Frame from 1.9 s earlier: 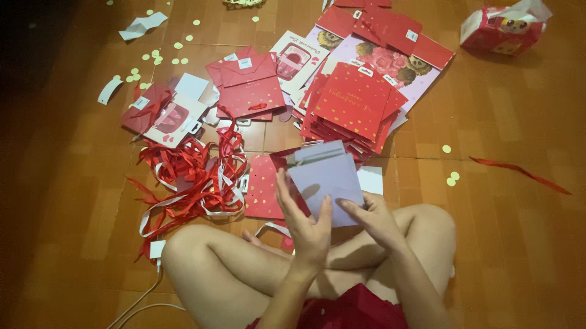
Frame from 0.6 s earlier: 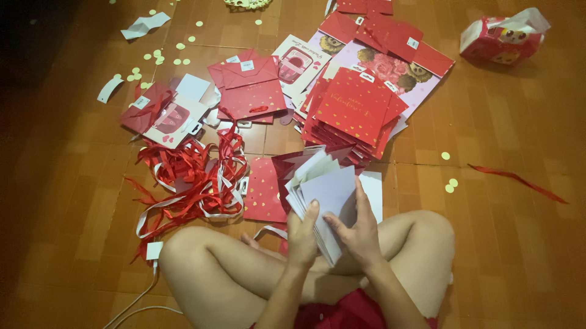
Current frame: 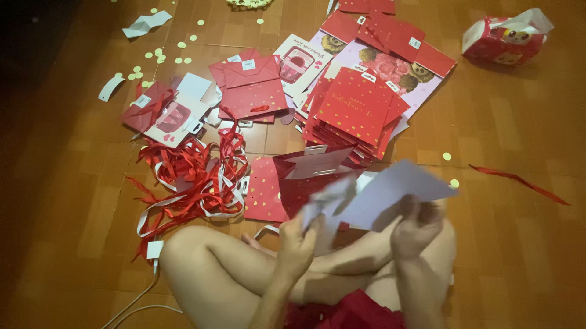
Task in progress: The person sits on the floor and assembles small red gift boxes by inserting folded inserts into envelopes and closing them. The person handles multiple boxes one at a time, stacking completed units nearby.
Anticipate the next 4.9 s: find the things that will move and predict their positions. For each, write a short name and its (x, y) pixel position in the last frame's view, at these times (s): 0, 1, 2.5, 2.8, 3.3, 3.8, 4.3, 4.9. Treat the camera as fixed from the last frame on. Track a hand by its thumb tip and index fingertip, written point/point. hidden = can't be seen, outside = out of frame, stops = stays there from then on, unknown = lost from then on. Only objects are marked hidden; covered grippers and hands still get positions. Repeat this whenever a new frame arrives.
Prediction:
stack of grey cardboard inserts: (325, 208) hidden (334, 244) stops
red Valentine gift bag: (313, 178) (317, 192) (346, 180) (346, 191) (348, 197) (331, 197) (326, 181) (323, 185)
single grey cardboard insert: (396, 194) (316, 180) hidden hidden hidden hidden hidden hidden
left hand: (321, 218)/(323, 210) (322, 218)/(331, 200) (333, 222)/(337, 204) (338, 241)/(342, 234) (345, 240)/(347, 233) (324, 239)/(330, 233) (310, 218)/(317, 211) (305, 188)/(283, 153)
right hand: (412, 196)/(418, 192) (350, 180)/(338, 167) (330, 171)/(327, 167) (328, 175)/(321, 175) (320, 190)/(315, 186) (309, 194)/(306, 185) (314, 190)/(307, 177) (345, 186)/(372, 139)

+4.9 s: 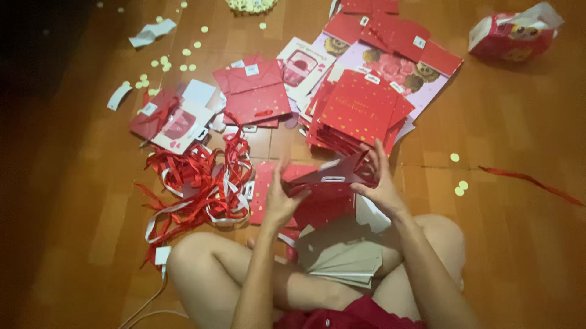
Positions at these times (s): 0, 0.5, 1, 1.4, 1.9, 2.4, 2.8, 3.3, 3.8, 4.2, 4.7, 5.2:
red Valentine gift bag: (328, 187) (324, 192) (322, 189) (312, 180) (309, 181) (312, 185) (307, 183) (315, 155) (354, 103) (358, 115) stops
red Valentine gift bag: (264, 194) (264, 194) (264, 194) (264, 194) (264, 194) (264, 194) (264, 194) (264, 194) (264, 194) (264, 194) (294, 190) (285, 193)
left hand: (310, 191)/(287, 156) (293, 201)/(297, 179) (301, 196)/(298, 182) (293, 186)/(295, 176) (291, 188)/(297, 184) (297, 190)/(301, 177) (288, 187)/(291, 180) (290, 184)/(294, 185) (311, 194)/(304, 181) (316, 211)/(305, 189) (324, 208)/(318, 190) (307, 183)/(306, 180)
right hand: (351, 189)/(378, 140) (337, 197)/(346, 161) (340, 190)/(356, 160) (343, 188)/(351, 174) (343, 194)/(353, 178) (350, 191)/(364, 169) (363, 189)/(362, 162) (352, 192)/(354, 171) (384, 142)/(384, 125) (342, 151)/(335, 135) (317, 190)/(323, 163) (324, 180)/(327, 173)

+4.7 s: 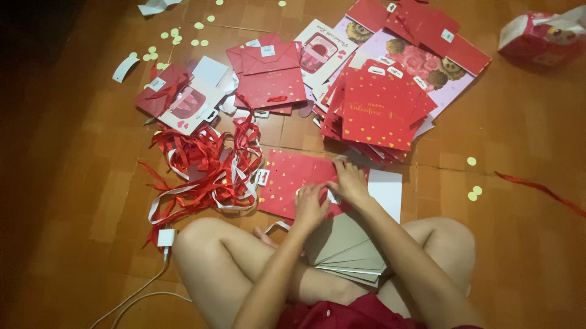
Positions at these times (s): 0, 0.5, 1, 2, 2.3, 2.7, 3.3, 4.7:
red Valentine gift bag: (309, 186) (304, 193) (320, 172) (333, 194) (352, 211) (354, 217) (355, 197) (387, 206)
left hand: (330, 202)/(325, 184) (315, 176)/(314, 172) (269, 157)/(260, 150) (289, 170)/(290, 161) (311, 176)/(303, 159) (317, 185)/(316, 180) (382, 222)/(382, 215) (309, 176)/(318, 158)
right hand: (324, 183)/(333, 156) (333, 175)/(337, 168) (360, 190)/(362, 185) (351, 173)/(349, 153) (351, 186)/(346, 175) (355, 214)/(346, 202) (340, 214)/(340, 211) (344, 242)/(340, 223)

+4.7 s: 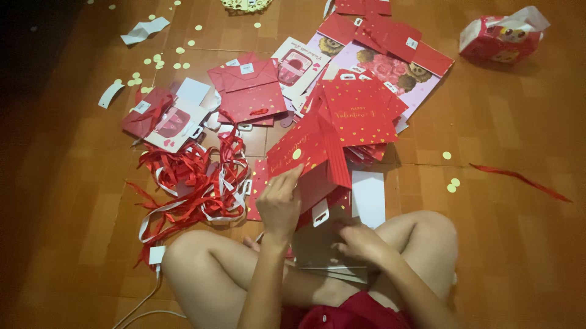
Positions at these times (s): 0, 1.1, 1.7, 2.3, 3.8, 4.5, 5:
red Valentine gift bag: (309, 163) (315, 183) (313, 186) (310, 184) (320, 184) (342, 193) (343, 190)
single grey cardboard insert: hidden hidden (319, 239) (321, 233) (331, 237) (336, 192) hidden
left hand: (293, 181)/(300, 163) (288, 186)/(290, 169) (283, 182)/(284, 165) (291, 197)/(284, 173) (288, 200)/(290, 171) (304, 207)/(298, 170) (319, 222)/(306, 185)
right hand: (336, 244)/(331, 226) (314, 249)/(309, 217) (334, 225)/(328, 220) (336, 238)/(331, 221) (364, 224)/(354, 215) (370, 197)/(369, 192) (340, 182)/(341, 179)

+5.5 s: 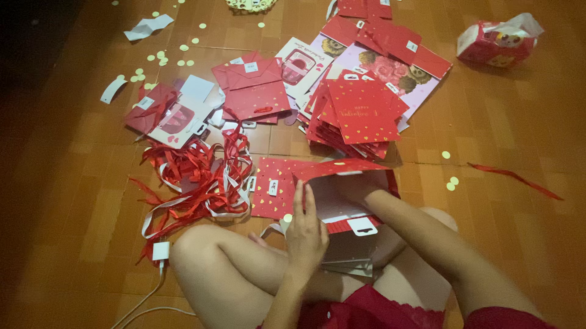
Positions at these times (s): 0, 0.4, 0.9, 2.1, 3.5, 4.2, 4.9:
red Valentine gift bag: (346, 195) (343, 198) (317, 171) (315, 184) (315, 186) (307, 182) (311, 197)
left hand: (315, 221)/(304, 185) (312, 216)/(299, 178) (291, 190)/(263, 155) (292, 197)/(286, 173) (296, 196)/(287, 176) (291, 191)/(286, 176) (288, 186)/(285, 187)
right hand: (332, 182)/(328, 176) (317, 197)/(311, 189) (360, 184)/(378, 149) (331, 200)/(338, 171) (334, 196)/(333, 177) (351, 186)/(359, 164) (341, 193)/(342, 178)

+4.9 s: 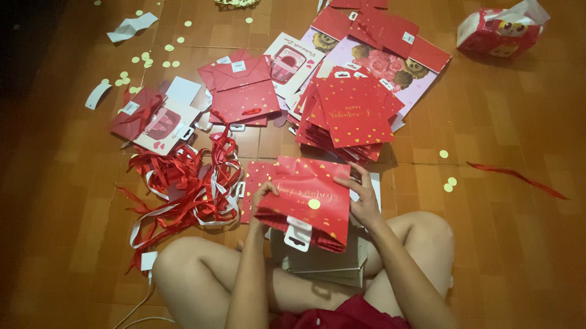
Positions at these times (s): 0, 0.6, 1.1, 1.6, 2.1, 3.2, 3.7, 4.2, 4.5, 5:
red Valentine gift bag: (305, 199) (301, 183) (302, 161) (348, 104) stops
red Valentine gift bag: (258, 187) (258, 187) (258, 187) (258, 187) (258, 187) (306, 209) (307, 210) (305, 206) hidden (283, 261)
left hand: (281, 188)/(278, 189) (285, 185)/(274, 175) (262, 177)/(268, 180) (298, 205)/(296, 199) (276, 195)/(263, 186) (298, 187)/(301, 184) (302, 188)/(313, 189) (293, 186)/(289, 177) (300, 195)/(302, 174) (318, 209)/(318, 182)
right hand: (335, 195)/(335, 180) (350, 180)/(337, 171) (343, 180)/(354, 155) (368, 148)/(382, 136) (319, 199)/(319, 187) (307, 196)/(309, 181) (311, 197)/(308, 191) (334, 191)/(329, 188) (344, 199)/(354, 176) (332, 203)/(337, 185)

